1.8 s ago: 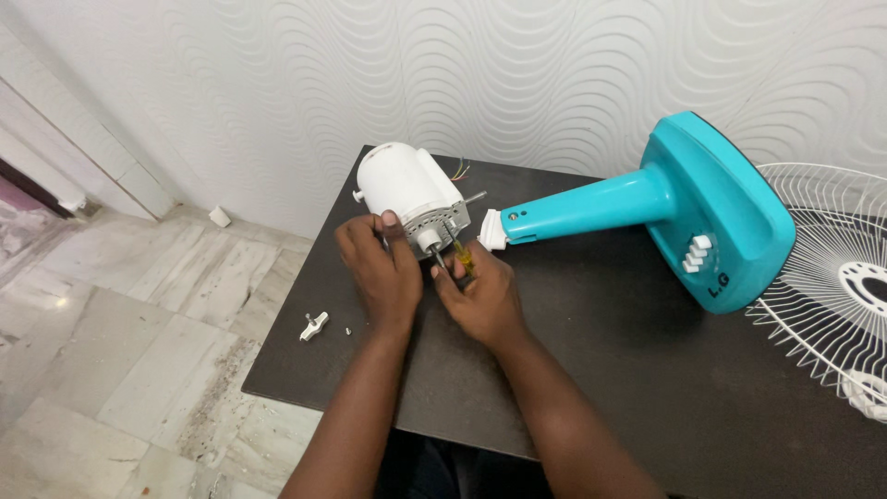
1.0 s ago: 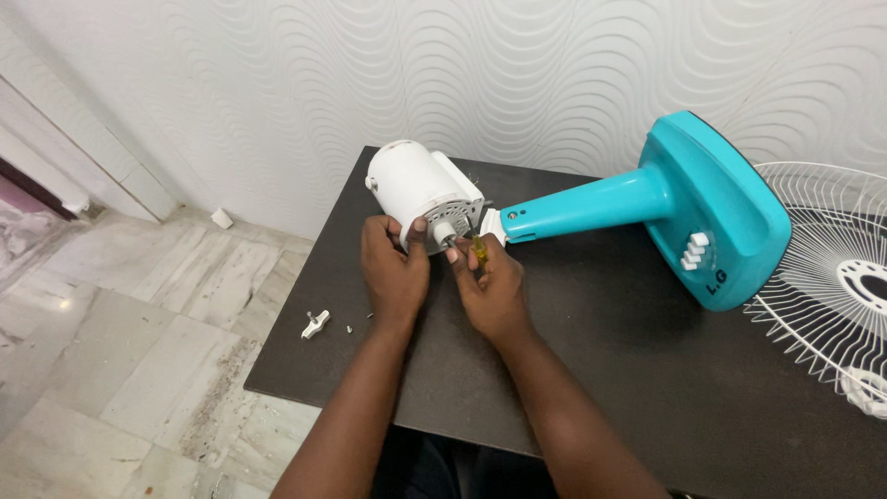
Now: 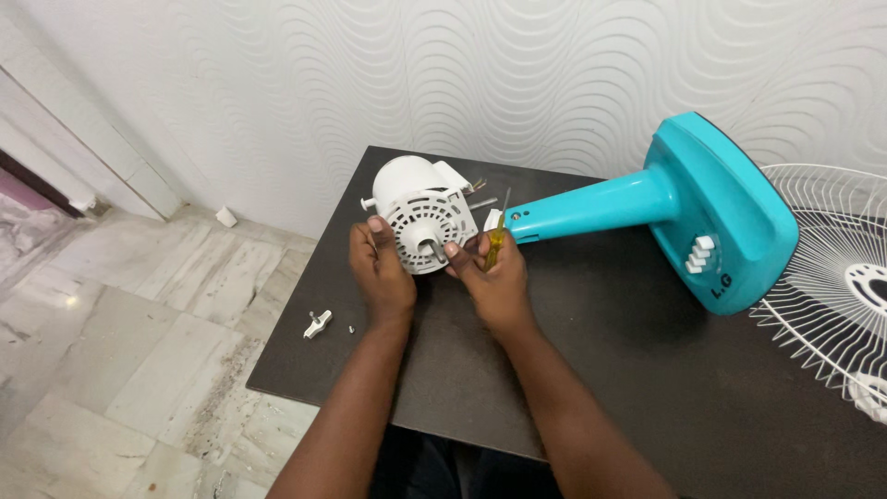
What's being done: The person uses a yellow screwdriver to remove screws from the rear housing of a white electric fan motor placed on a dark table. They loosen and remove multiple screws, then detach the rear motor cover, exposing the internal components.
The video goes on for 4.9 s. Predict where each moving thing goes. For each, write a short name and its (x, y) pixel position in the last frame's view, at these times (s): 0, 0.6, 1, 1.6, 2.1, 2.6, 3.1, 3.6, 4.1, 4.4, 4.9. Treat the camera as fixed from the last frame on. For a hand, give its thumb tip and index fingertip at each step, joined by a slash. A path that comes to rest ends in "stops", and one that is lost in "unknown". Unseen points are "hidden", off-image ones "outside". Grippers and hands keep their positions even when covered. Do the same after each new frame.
white fan motor: (414, 187) (422, 184) (422, 185) (423, 187) (428, 187) (435, 190) (434, 188) (442, 192) stops
white perforated motor cover: (427, 231) (429, 233) (440, 234) (433, 240) (424, 242) (425, 244) (425, 244) (434, 244) (437, 247) stops
yellow screwdriver: (496, 238) (498, 241) (498, 246) (487, 245) (481, 249) (494, 243) (495, 245) (508, 244) (485, 250) stops
left hand: (373, 220)/(391, 241) (374, 221)/(385, 232) (477, 250)/(401, 213) (444, 237)/(393, 223) (425, 230)/(386, 226) (431, 253)/(390, 211) (425, 259)/(385, 213) (442, 267)/(391, 220) (454, 263)/(397, 217) (451, 262)/(396, 224) (454, 261)/(389, 223)
right hand: (452, 245)/(474, 247) (446, 255)/(478, 242) (443, 264)/(475, 224) (443, 279)/(474, 241) (432, 291)/(466, 243) (458, 256)/(479, 251) (449, 260)/(478, 246) (454, 250)/(483, 230) (457, 255)/(477, 242) (457, 259)/(479, 236) (457, 257)/(482, 253)

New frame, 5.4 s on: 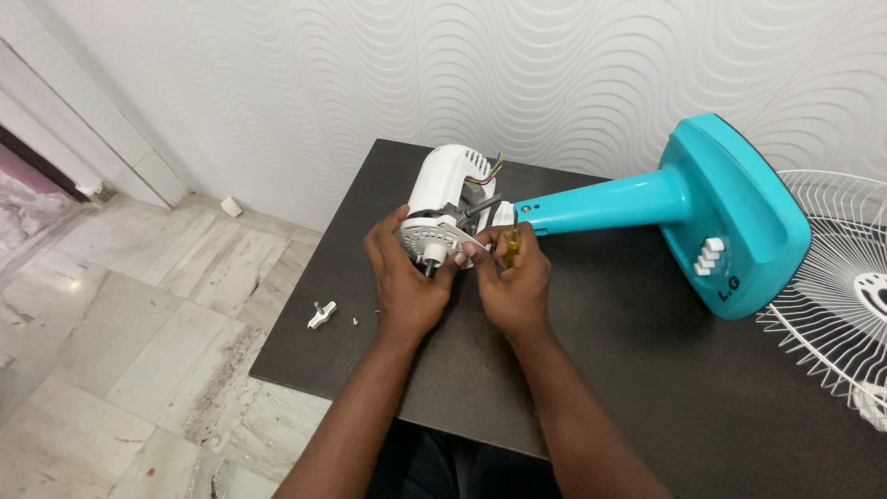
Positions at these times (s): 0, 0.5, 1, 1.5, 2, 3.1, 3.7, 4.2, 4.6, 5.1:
white perforated motor cover: (441, 241) (437, 248) (434, 249) (424, 245) (424, 245) (431, 271) (446, 269) (461, 273) (497, 293) (674, 283)
yellow screwdriver: (513, 243) (519, 239) (518, 238) (500, 237) (483, 240) (502, 234) (515, 235) (530, 234) (593, 265) (820, 337)
left hand: (463, 253)/(398, 206) (463, 257)/(399, 212) (457, 256)/(397, 212) (448, 238)/(381, 214) (443, 240)/(384, 213) (408, 231)/(387, 224) (440, 243)/(428, 241) (452, 245)/(441, 244) (489, 263)/(473, 256) (607, 273)/(599, 250)
right hand: (469, 244)/(497, 250) (472, 244)/(497, 244) (469, 240)/(502, 245) (452, 250)/(477, 233) (448, 267)/(475, 253) (456, 252)/(486, 246) (477, 238)/(501, 248) (492, 237)/(516, 250) (538, 274)/(568, 278) (764, 293)/(771, 327)

